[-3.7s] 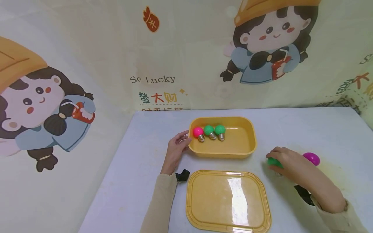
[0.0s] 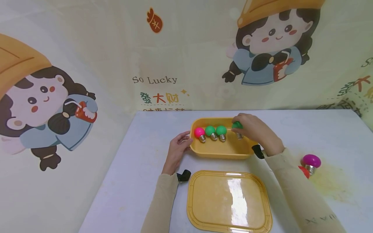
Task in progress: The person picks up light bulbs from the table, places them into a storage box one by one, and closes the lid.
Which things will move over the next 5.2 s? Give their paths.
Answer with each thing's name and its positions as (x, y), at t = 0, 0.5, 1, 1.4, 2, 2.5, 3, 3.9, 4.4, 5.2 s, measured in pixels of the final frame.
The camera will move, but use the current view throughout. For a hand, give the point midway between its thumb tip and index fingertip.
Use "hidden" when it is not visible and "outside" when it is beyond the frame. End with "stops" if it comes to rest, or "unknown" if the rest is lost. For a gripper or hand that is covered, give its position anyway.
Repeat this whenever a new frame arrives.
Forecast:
green light bulb: (238, 128) (234, 128) (231, 128) (231, 130) (231, 132) stops
right hand: (234, 129) (230, 129) (227, 130) (227, 130) (227, 131) (228, 129) (234, 128) (246, 134) (256, 141) (273, 154)

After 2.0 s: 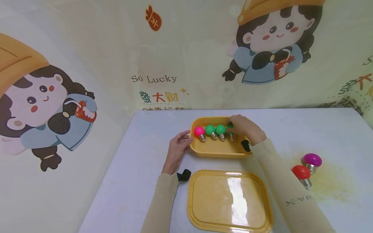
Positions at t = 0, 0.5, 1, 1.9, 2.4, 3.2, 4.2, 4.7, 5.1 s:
right hand: (228, 131) (228, 128) (235, 128) (247, 133) (257, 141) (274, 153) (292, 169) (296, 174) (297, 177)

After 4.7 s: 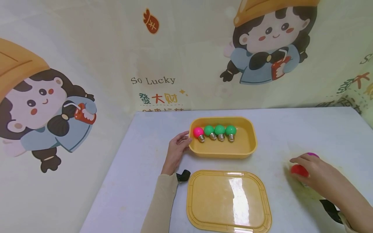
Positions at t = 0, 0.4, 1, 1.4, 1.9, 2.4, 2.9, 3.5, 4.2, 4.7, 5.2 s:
red light bulb: (300, 173) (300, 173) (297, 172) (292, 166) (282, 157) (267, 149) (254, 145) (242, 142) (233, 142) (230, 143) (229, 144)
right hand: (295, 174) (296, 176) (295, 175) (288, 170) (279, 161) (266, 151) (253, 146) (242, 142) (231, 143) (228, 144) (228, 145)

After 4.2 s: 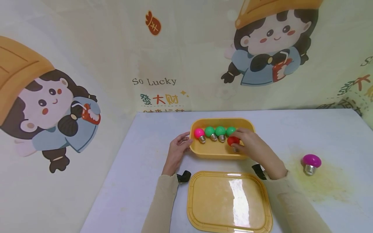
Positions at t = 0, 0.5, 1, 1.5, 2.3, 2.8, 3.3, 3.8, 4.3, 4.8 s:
red light bulb: (234, 143) (231, 144) (230, 145) (228, 145) (220, 149) stops
right hand: (232, 144) (229, 145) (229, 146) (231, 144) (252, 146) (269, 151) (286, 156) (300, 159) (308, 161) (313, 164)

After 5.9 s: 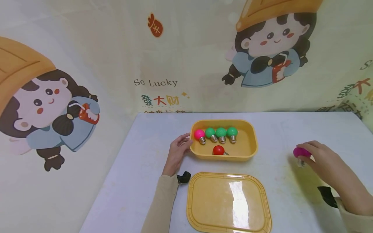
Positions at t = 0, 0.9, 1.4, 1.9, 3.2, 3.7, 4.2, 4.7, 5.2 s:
purple light bulb: (302, 155) (282, 147) (270, 143) (261, 141) (240, 141) (233, 143) (231, 144) (231, 144) (235, 144)
right hand: (302, 156) (281, 149) (270, 145) (260, 143) (239, 144) (232, 145) (230, 146) (230, 144) (233, 142)

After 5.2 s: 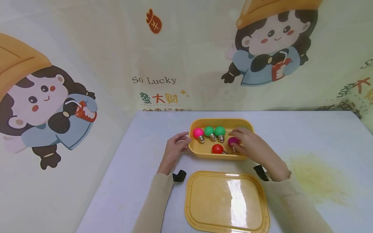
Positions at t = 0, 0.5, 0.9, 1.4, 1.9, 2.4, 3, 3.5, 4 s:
left hand: (189, 137) (186, 141) (187, 149) (187, 158) (187, 168) (190, 175) stops
right hand: (232, 142) (240, 146) (253, 154) (261, 165) (257, 174) (256, 181) (255, 182) (254, 182) (256, 177)

